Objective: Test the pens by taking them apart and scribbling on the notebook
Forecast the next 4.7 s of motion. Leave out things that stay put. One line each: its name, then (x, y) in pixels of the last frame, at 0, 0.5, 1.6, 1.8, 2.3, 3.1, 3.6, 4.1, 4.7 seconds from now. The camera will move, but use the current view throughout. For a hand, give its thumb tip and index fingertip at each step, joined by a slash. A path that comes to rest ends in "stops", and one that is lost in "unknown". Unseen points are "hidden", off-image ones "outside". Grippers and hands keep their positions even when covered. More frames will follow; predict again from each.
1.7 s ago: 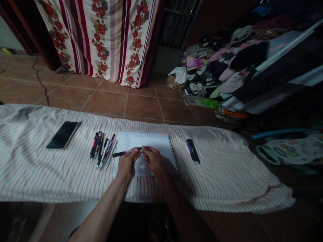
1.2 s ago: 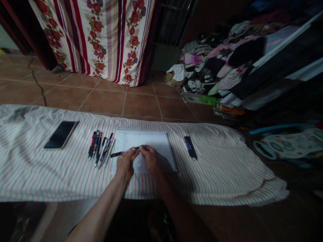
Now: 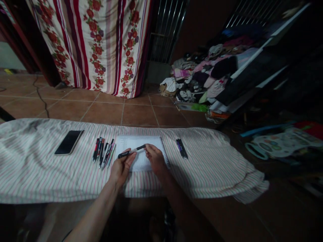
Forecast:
black pen barrel: (132, 151) (137, 180) outside outside outside outside outside outside outside
silver pen tip cone: hidden (152, 163) outside outside outside outside outside outside outside
black pen grip sleeve: (141, 147) (145, 170) outside outside outside outside outside outside outside
left hand: (129, 156)/(130, 150) (136, 188)/(139, 180) outside outside unknown
right hand: (146, 145)/(145, 146) (152, 164)/(149, 158) unknown

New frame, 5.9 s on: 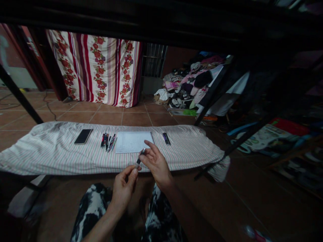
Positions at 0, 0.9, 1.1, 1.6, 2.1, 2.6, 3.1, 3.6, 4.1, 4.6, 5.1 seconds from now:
left hand: (140, 168)/(141, 168) (140, 166)/(141, 165) (139, 165)/(139, 160) (138, 163)/(138, 158) (137, 166)/(137, 159) (137, 167)/(138, 161) (138, 167)/(140, 164) (139, 168)/(141, 160) (141, 168)/(143, 160) (139, 170)/(140, 163) (138, 170)/(140, 165)
right hand: (141, 156)/(145, 142) (142, 152)/(143, 144) (142, 152)/(142, 146) (139, 153)/(142, 149) (138, 158)/(142, 155) (143, 155)/(143, 155) (143, 156)/(143, 155) (144, 156)/(143, 154) (143, 158)/(145, 157) (145, 156)/(146, 158) (145, 158)/(146, 160)

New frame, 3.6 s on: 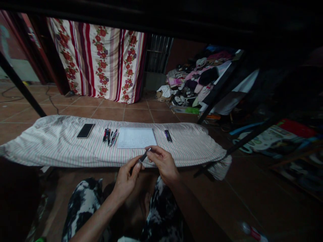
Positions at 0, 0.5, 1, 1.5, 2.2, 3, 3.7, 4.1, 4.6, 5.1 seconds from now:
black pen barrel: (141, 160) (140, 162) (141, 160) (141, 161) (140, 159) (142, 159) (140, 153) (140, 145) (137, 137) (134, 137)
silver pen tip cone: (150, 149) (151, 151) hidden hidden hidden hidden hidden (145, 138) (145, 134) (144, 135)
black pen grip sleeve: (144, 157) (143, 159) (144, 158) (145, 159) (143, 157) (145, 156) (143, 151) (142, 143) (138, 136) (135, 135)
left hand: (141, 163)/(143, 156) (144, 164)/(145, 155) (141, 165)/(143, 159) (141, 166)/(143, 161) (139, 165)/(140, 159) (141, 162)/(144, 161) (140, 156)/(142, 156) (139, 146)/(141, 147) (137, 138)/(138, 140) (134, 137)/(134, 139)
right hand: (147, 152)/(146, 150) (146, 154)/(148, 153) (148, 152)/(148, 154) (148, 154)/(148, 156) (146, 151)/(148, 154) (148, 150)/(150, 153) (147, 144)/(145, 145) (147, 135)/(145, 136) (145, 134)/(146, 134) (144, 136)/(143, 135)

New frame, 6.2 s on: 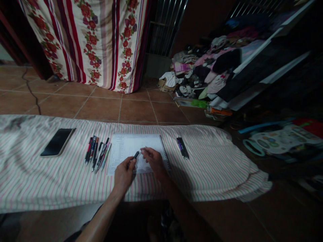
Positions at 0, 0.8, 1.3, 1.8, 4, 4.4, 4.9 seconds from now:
small pen spring: hidden hidden (141, 152) (143, 150) (152, 146) stops
right hand: (143, 151)/(140, 151) (142, 150)/(141, 152) (144, 149)/(142, 150) (143, 150)/(141, 151) (141, 157)/(141, 158) (142, 156)/(141, 156) (140, 156)/(140, 155)

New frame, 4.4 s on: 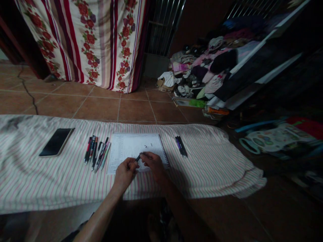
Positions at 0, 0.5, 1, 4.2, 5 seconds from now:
black pen barrel: (135, 161) (134, 162) (133, 164) (133, 165) (130, 167)
black pen grip sleeve: (139, 158) (138, 158) (140, 156) (155, 142) (155, 142)
pen ink refill: hidden hidden hidden (139, 158) (146, 154)
left hand: (137, 162)/(137, 163) (137, 163)/(137, 165) (137, 162)/(138, 164) (136, 163)/(137, 160) (132, 167)/(134, 164)
right hand: (141, 155)/(140, 155) (140, 155)/(139, 154) (143, 153)/(141, 150) (145, 152)/(144, 154) (157, 144)/(156, 146)

